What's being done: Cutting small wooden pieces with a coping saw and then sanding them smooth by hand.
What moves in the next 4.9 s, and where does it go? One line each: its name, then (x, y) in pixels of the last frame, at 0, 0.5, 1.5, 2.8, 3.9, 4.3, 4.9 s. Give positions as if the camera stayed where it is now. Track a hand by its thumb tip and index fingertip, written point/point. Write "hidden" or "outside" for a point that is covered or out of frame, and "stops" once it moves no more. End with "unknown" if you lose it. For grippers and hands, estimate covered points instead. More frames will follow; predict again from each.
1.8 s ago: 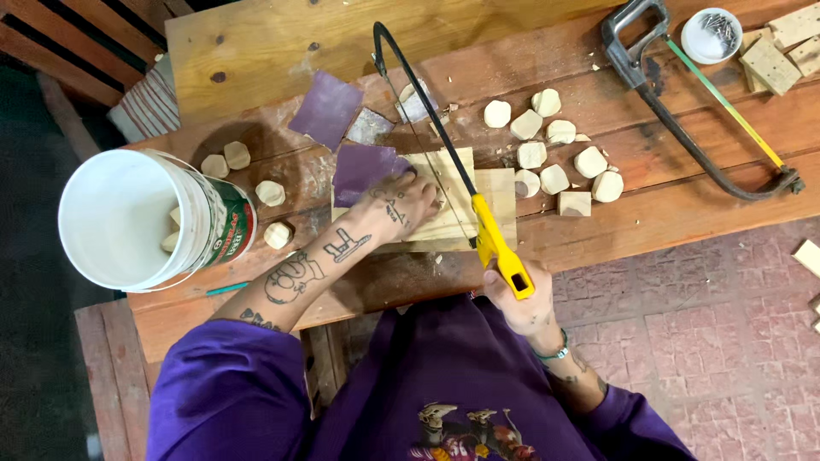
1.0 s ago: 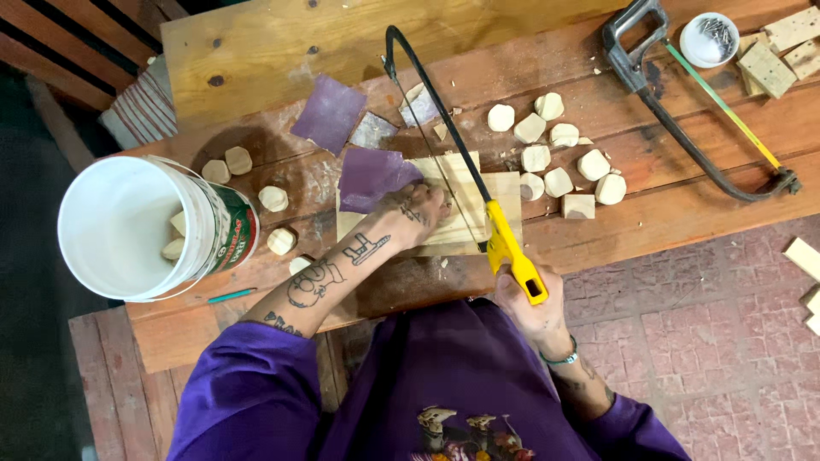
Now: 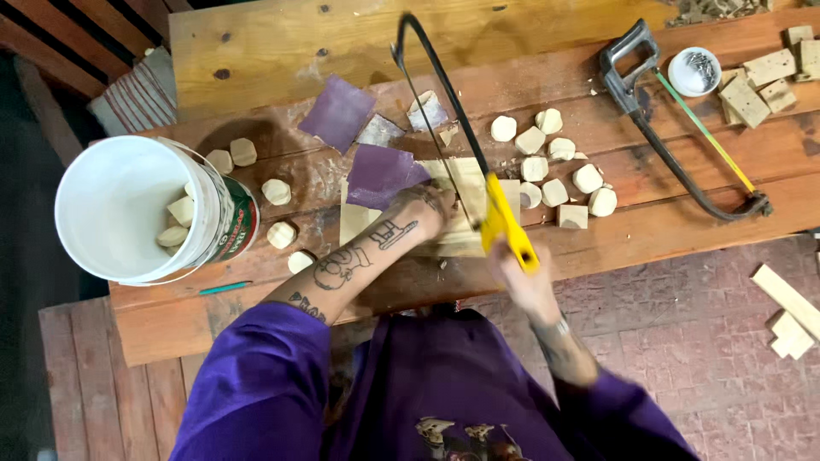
yellow-handled hacksaw: (475, 149) (458, 136) (533, 187) (477, 177) (474, 164) (465, 180) (446, 137)
small rounded wooden piece: (450, 202) (450, 196) (448, 197) (443, 192) (444, 191) (443, 186) (444, 196)
left hand: (425, 220)/(426, 201) (458, 200)/(447, 188) (463, 206)/(443, 183) (444, 212)/(445, 204) (450, 203)/(443, 208) (454, 198)/(443, 212) (459, 204)/(437, 183)
right hand: (495, 254)/(498, 251) (483, 232)/(488, 253) (541, 303)/(547, 326) (502, 282)/(513, 294) (501, 270)/(509, 279) (499, 285)/(505, 287) (480, 240)/(492, 256)

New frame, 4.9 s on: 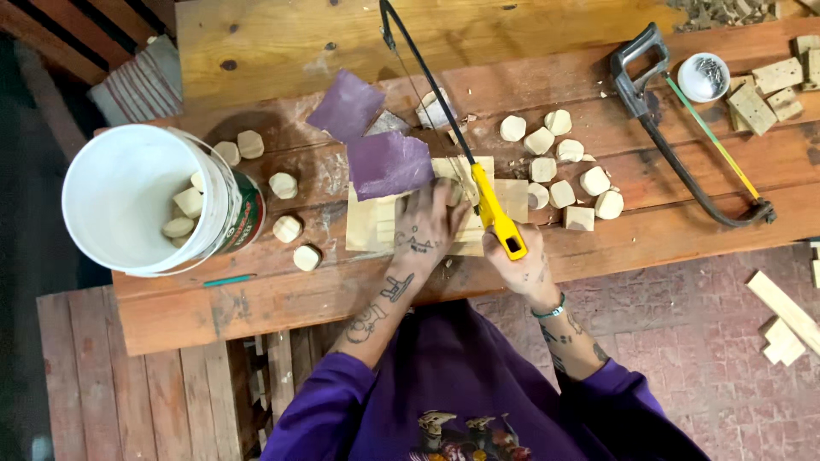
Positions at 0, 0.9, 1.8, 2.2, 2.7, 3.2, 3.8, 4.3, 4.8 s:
yellow-handled hacksaw: (459, 136) (453, 133) (593, 174) (609, 186) (597, 192) (593, 195) (544, 167) (545, 157) (545, 157)
small rounded wooden piece: (454, 195) (451, 187) (453, 199) (453, 199) (461, 199) (460, 193) (471, 203) (444, 216) (455, 207)
left hand: (469, 203)/(447, 181) (458, 198)/(448, 202) (445, 196)/(434, 189) (450, 197)/(437, 175) (462, 215)/(476, 187) (475, 212)/(464, 174) (490, 229)/(484, 190) (460, 236)/(462, 181) (462, 217)/(459, 185)
right hand: (490, 239)/(500, 255) (484, 233)/(492, 244) (586, 294)/(587, 317) (591, 288)/(592, 297) (588, 293)/(596, 304) (576, 287)/(580, 300) (532, 264)/(550, 243) (464, 220)/(459, 215) (474, 211)/(476, 206)

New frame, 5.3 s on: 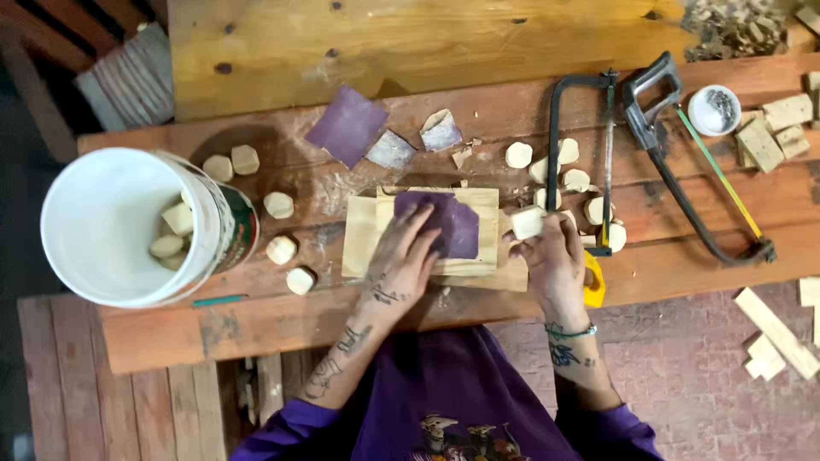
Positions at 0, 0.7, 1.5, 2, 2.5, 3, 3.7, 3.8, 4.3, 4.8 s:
small rounded wooden piece: (527, 223) (429, 228) (439, 234) (433, 237) (443, 238) (453, 223) (452, 218) (433, 229) (437, 233) (450, 232)
left hand: (437, 251)/(439, 228) (429, 261)/(409, 201) (426, 253)/(423, 201) (425, 256)/(418, 195) (425, 256)/(420, 196) (427, 257)/(420, 197) (426, 252)/(419, 195) stops
right hand: (551, 218)/(541, 219) (434, 245)/(421, 226) (435, 237)/(434, 224) (428, 246)/(426, 233) (441, 252)/(436, 241) (454, 232)/(445, 220) (448, 229)/(446, 217) (428, 243)/(423, 227) (434, 248)/(428, 237) (442, 220)/(441, 210)

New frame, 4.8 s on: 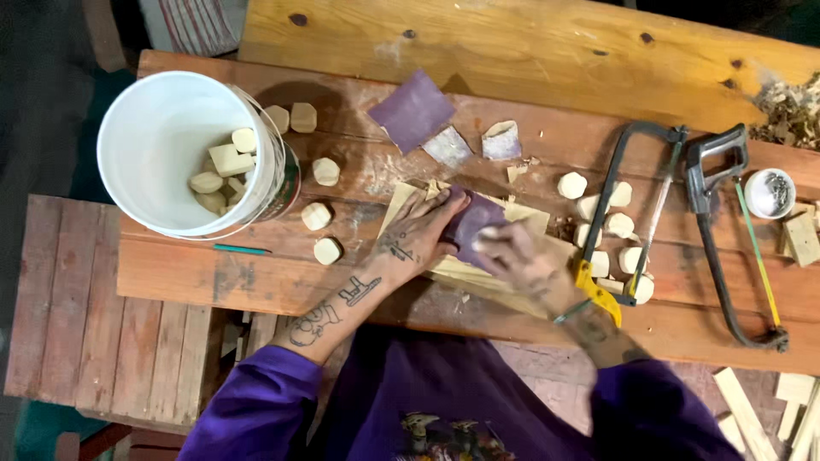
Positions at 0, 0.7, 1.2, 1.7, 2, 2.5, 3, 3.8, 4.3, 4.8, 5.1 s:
small rounded wooden piece: (484, 241) (488, 231) (489, 221) (490, 216) (460, 223) (472, 225) (481, 230) (482, 215) (491, 212) (484, 208) hidden
right hand: (481, 228)/(483, 217) (463, 227)/(468, 216) (483, 226)/(489, 217) (483, 218)/(487, 212) (454, 240)/(457, 230) (463, 245)/(463, 238) (474, 243)/(478, 237) (476, 230)/(481, 193) (484, 209)/(502, 201) (490, 188)/(500, 203) (481, 202)/(490, 208)

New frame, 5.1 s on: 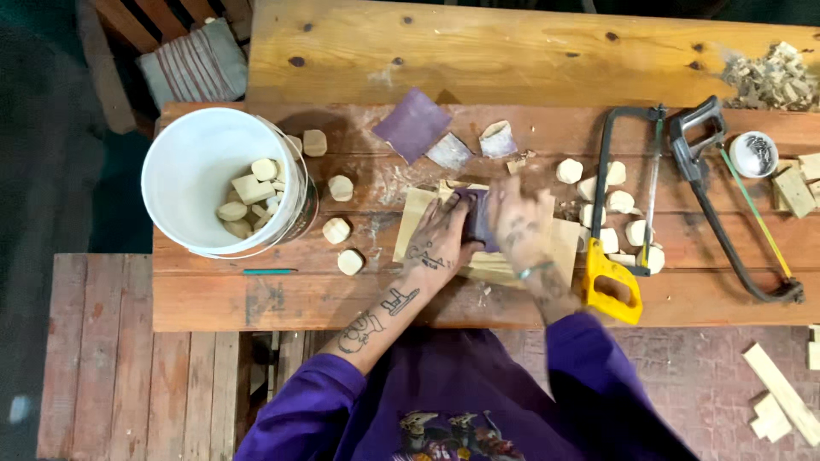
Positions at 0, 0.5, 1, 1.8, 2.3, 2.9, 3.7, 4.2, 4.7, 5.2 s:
small rounded wooden piece: hidden hidden hidden (485, 222) hidden hidden hidden (516, 183) (560, 224) (593, 221)
purple sandpaper sheet with torn edge: (479, 220) (474, 220) (480, 217) (478, 219) (481, 217) (475, 216) (480, 221) (496, 224) (485, 214) (485, 214)
left hand: (482, 249)/(471, 197) (479, 247)/(473, 203) (483, 246)/(475, 203) (477, 245)/(474, 202) (480, 243)/(475, 199) (475, 244)/(473, 200) (480, 245)/(473, 202) (481, 249)/(476, 207) (565, 233)/(579, 193) (601, 208)/(609, 196)
right hand: (488, 200)/(497, 204) (475, 192)/(485, 199) (484, 208)/(492, 212) (477, 199)/(488, 195) (485, 200)/(496, 205) (486, 191)/(494, 199) (479, 202)/(488, 202) (532, 172)/(525, 168) (557, 210)/(540, 212) (579, 210)/(565, 225)

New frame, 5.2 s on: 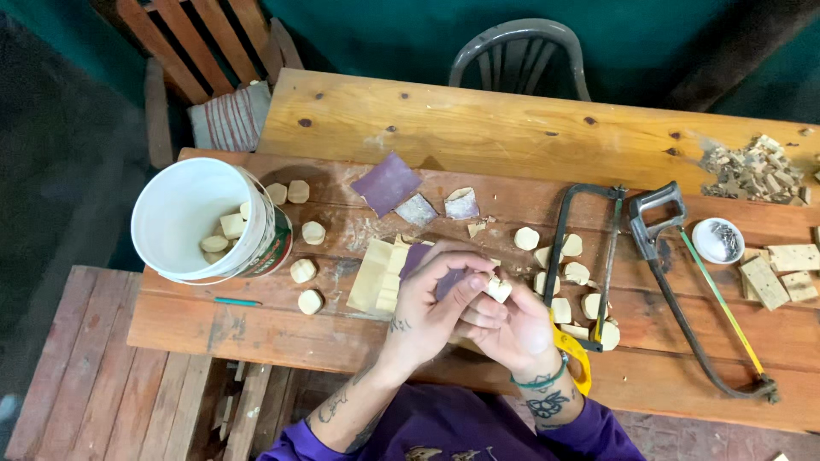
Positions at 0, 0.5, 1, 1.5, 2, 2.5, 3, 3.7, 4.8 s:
small rounded wooden piece: (497, 288) (505, 280) (470, 273) (446, 278) (438, 249) (439, 260) (435, 247) (441, 243) hidden
purple sandpaper sheet with torn edge: (432, 270) (432, 270) (432, 270) (432, 270) (443, 286) (439, 289) (447, 287) (446, 286) (440, 276)
left hand: (481, 275)/(491, 266) (484, 271)/(495, 257) (461, 292)/(455, 255) (417, 278)/(423, 264) (431, 304)/(426, 262) (443, 307)/(430, 265) stops
right hand: (503, 277)/(487, 289) (519, 274)/(502, 258) (490, 280)/(491, 265) (461, 280)/(465, 258) (435, 250)/(443, 244) (437, 264)/(452, 261) (435, 254)/(448, 257) (440, 243)/(454, 244) (442, 272)/(455, 269)

